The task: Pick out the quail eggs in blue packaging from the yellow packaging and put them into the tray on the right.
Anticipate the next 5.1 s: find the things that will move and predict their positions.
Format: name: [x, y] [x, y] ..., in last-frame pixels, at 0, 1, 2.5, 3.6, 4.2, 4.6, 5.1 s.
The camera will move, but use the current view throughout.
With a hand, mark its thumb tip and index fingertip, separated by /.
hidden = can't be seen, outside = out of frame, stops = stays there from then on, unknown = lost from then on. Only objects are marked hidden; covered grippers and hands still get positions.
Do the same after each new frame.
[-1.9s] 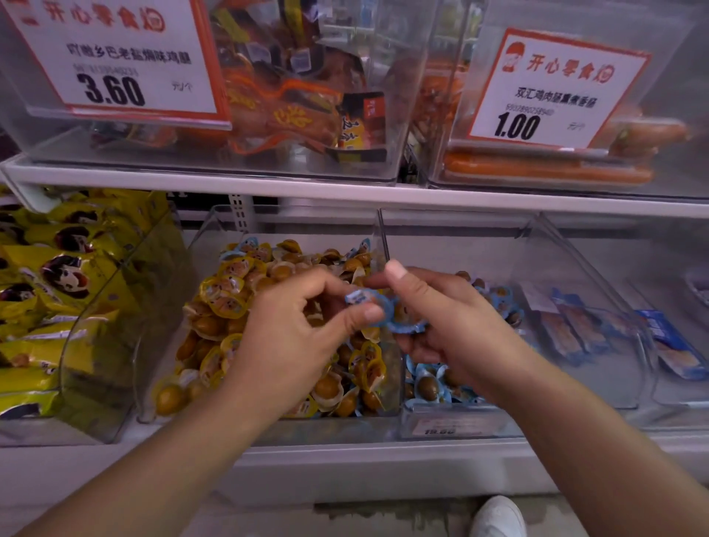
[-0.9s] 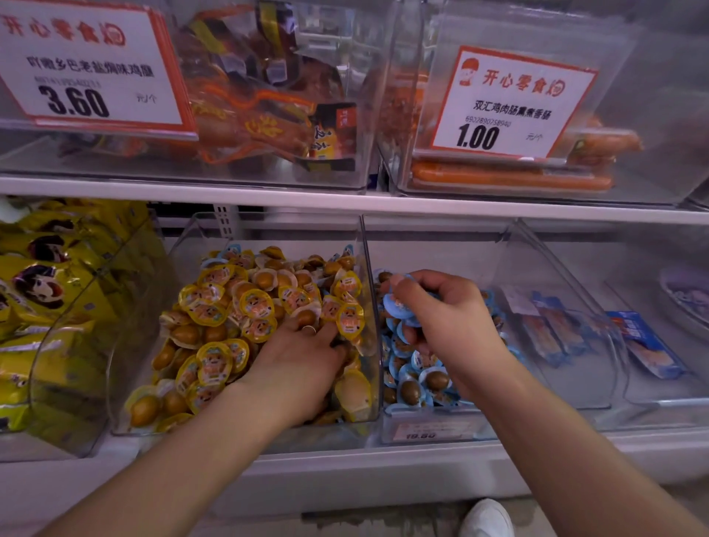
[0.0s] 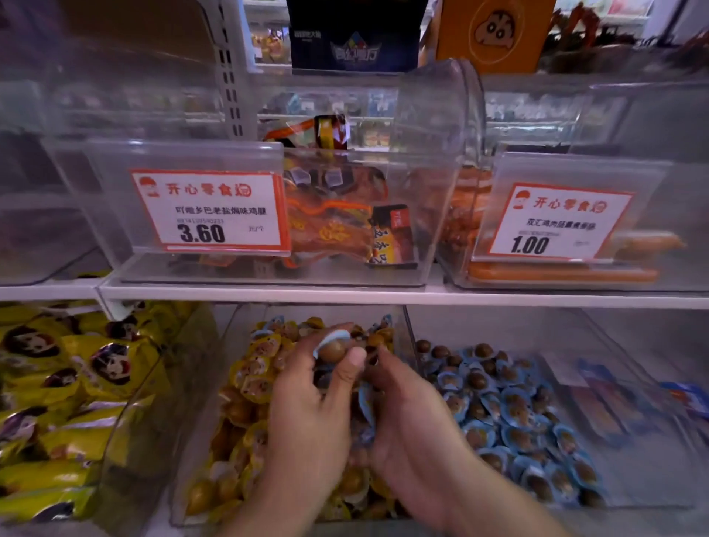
blue-wrapped quail eggs: [364, 407] [485, 364] hidden hidden hidden hidden hidden
blue-wrapped quail egg: [332, 348] [483, 334] hidden hidden hidden hidden hidden
blue-wrapped quail eggs: hidden hidden hidden [340, 378] [292, 370] [315, 390] [365, 381]
blue-wrapped quail egg: hidden hidden hidden hidden [349, 372] [318, 412] [396, 374]
left hand: [359, 349]/[356, 334] [425, 372]/[412, 326] [386, 456]/[403, 387] [323, 371]/[320, 346] [283, 361]/[286, 346] [309, 364]/[318, 340] [318, 366]/[337, 338]
right hand: [369, 348]/[323, 358] [463, 347]/[456, 341] [409, 373]/[401, 338] [389, 356]/[374, 329] [349, 363]/[330, 350] [314, 351]/[288, 356] [356, 374]/[353, 345]

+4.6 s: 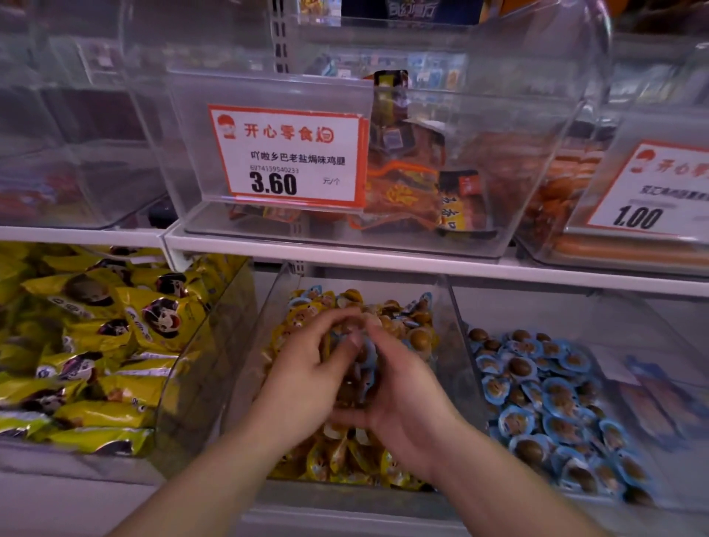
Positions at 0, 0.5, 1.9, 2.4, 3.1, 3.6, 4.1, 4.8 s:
blue-wrapped quail eggs: [361, 360] [415, 356] hidden hidden hidden hidden hidden hidden
blue-wrapped quail egg: [363, 382] [448, 351] hidden hidden hidden hidden hidden hidden
blue-wrapped quail eggs: hidden hidden hidden hidden [354, 332] [324, 367] [311, 353] [442, 346]
left hand: [355, 334]/[365, 310] [364, 337]/[385, 310] [427, 396]/[433, 338] [440, 389]/[432, 358] [352, 303]/[369, 304] [314, 339]/[333, 345] [323, 334]/[326, 329] [423, 372]/[418, 309]
right hand: [363, 322]/[335, 324] [405, 347]/[404, 318] [466, 365]/[463, 319] [462, 361]/[461, 319] [467, 340]/[465, 304] [304, 388]/[307, 328] [339, 355]/[324, 335] [431, 331]/[438, 303]

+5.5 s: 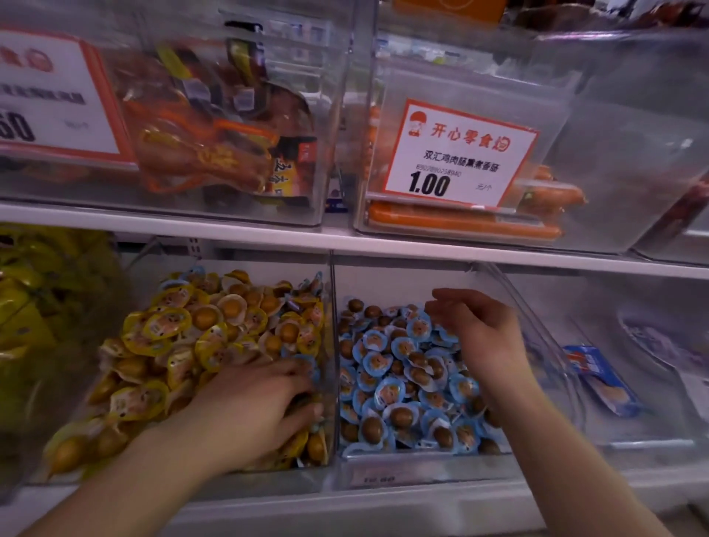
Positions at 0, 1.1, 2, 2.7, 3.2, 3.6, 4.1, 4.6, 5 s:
blue-wrapped quail eggs: hidden hidden [196, 315] [227, 334] [261, 329] [327, 308] hidden hidden hidden
left hand: [325, 403]/[321, 385] [300, 385]/[314, 373] [210, 325]/[217, 312] [210, 326]/[212, 312] [195, 311]/[212, 298] [203, 294]/[232, 288] [312, 389]/[322, 371] [303, 410]/[293, 387] [324, 417]/[321, 408]
right hand: [448, 304]/[433, 294] [337, 342]/[337, 305] [211, 314]/[174, 326] [228, 314]/[208, 311] [261, 318]/[251, 305] [331, 280]/[308, 279] [437, 325]/[420, 320] [338, 346]/[336, 310] [337, 346]/[334, 316]

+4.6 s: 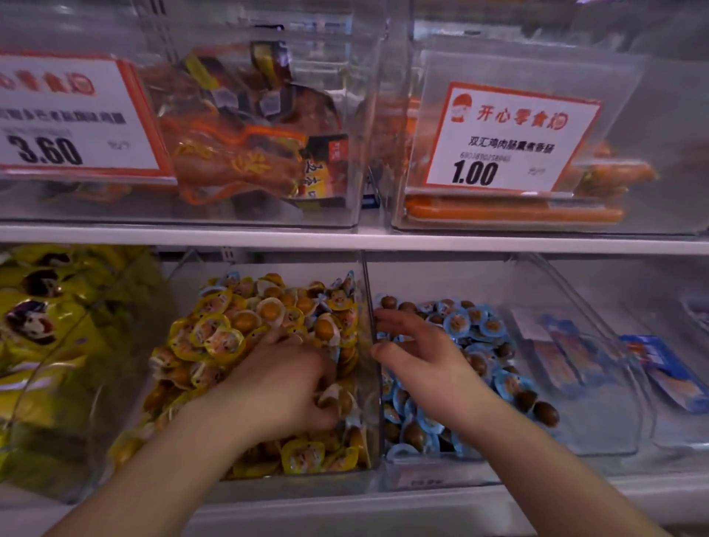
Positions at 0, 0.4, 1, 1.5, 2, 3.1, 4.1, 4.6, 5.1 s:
blue-wrapped quail egg: hidden hidden hidden [360, 341] [433, 333] [434, 340] [416, 345] [417, 338] [411, 317]
blue-wrapped quail egg: hidden hidden hidden hidden hidden hidden [349, 425] [330, 386] [299, 307]
left hand: [342, 411]/[331, 387] [363, 417]/[360, 408] [342, 435]/[356, 401] [368, 361]/[356, 334] [356, 465]/[370, 421] [353, 402]/[360, 388] [367, 459]/[366, 431] [340, 425]/[353, 402] [323, 318]/[336, 312]
right hand: [375, 345]/[370, 308] [373, 345]/[368, 314] [377, 343]/[367, 311] [340, 348]/[342, 304] [411, 316]/[403, 314] [407, 327]/[399, 323] [391, 335]/[381, 332] [391, 327]/[381, 324] [386, 302]/[377, 301]

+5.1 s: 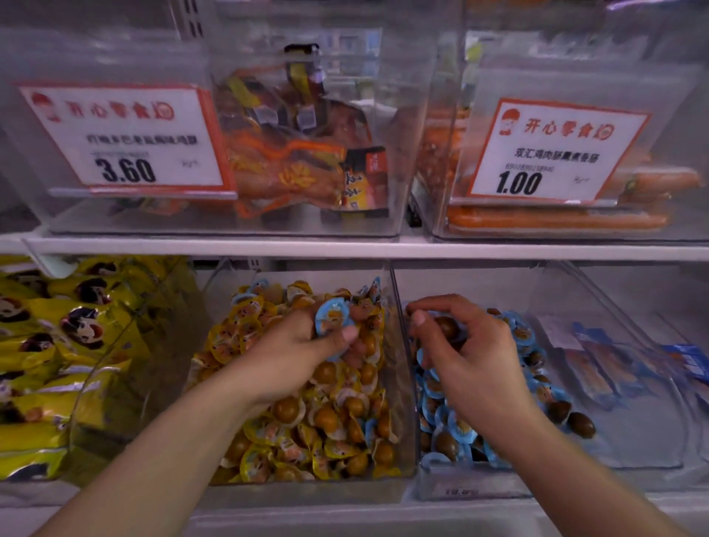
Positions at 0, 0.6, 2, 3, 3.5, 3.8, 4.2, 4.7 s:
blue-wrapped quail egg: [332, 318] [398, 336] hidden hidden hidden hidden hidden hidden
blue-wrapped quail egg: hidden hidden hidden [389, 342] [424, 327] [431, 326] [423, 330] [411, 330]
left hand: [356, 328]/[368, 322] [414, 394]/[372, 249] [372, 459]/[373, 421] [368, 347]/[367, 340] [373, 418]/[374, 384] [361, 387]/[367, 360] [371, 462]/[369, 396] [359, 370]/[344, 346]
right hand: [420, 312]/[411, 311] [365, 352]/[360, 338] [407, 355]/[401, 322] [378, 350]/[372, 319] [412, 327]/[409, 303] [420, 323]/[417, 303] [410, 328]/[406, 304] [398, 330]/[394, 307]

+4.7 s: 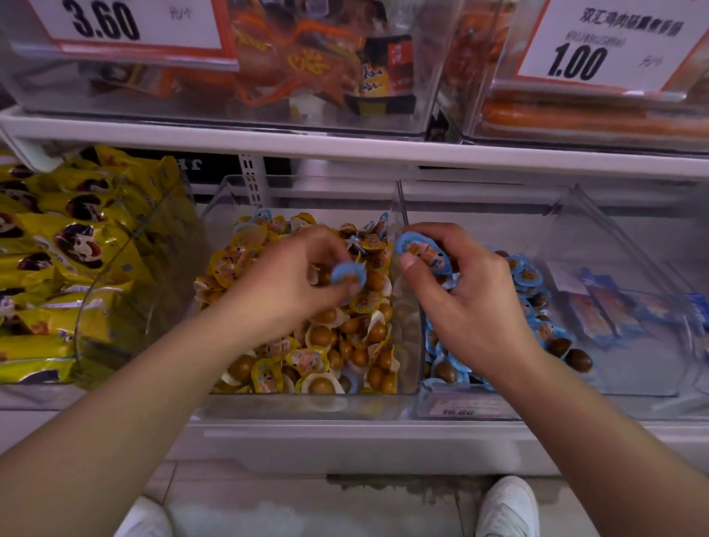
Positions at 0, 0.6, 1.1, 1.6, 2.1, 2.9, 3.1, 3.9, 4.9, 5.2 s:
blue-wrapped quail egg: [423, 254] [492, 239] [462, 270] [483, 259] [472, 298] hidden hidden hidden hidden hidden
blue-wrapped quail egg: [349, 277] [462, 239] [442, 268] [460, 258] hidden hidden hidden hidden hidden hidden
blue-wrapped quail egg: [348, 383] [348, 383] [349, 324] [351, 264] [483, 243] hidden hidden hidden hidden hidden
yellow-wrapped quail egg: hidden hidden hidden [333, 253] [420, 252] hidden hidden hidden hidden hidden
left hand: [365, 295]/[351, 270] [379, 356]/[383, 353] [351, 361]/[361, 350] [356, 284]/[350, 243] [443, 265]/[457, 231] [213, 343]/[241, 332] [193, 372]/[221, 359] [201, 349]/[223, 320] [196, 361]/[224, 341] [197, 362]/[227, 341]
right hand: [409, 252]/[406, 229] [453, 230]/[440, 224] [437, 265]/[423, 261] [455, 249]/[441, 241] [444, 239]/[425, 245] [345, 328]/[316, 340] [271, 332]/[261, 389] [266, 376]/[293, 326] [268, 360]/[289, 348] [260, 378]/[268, 399]

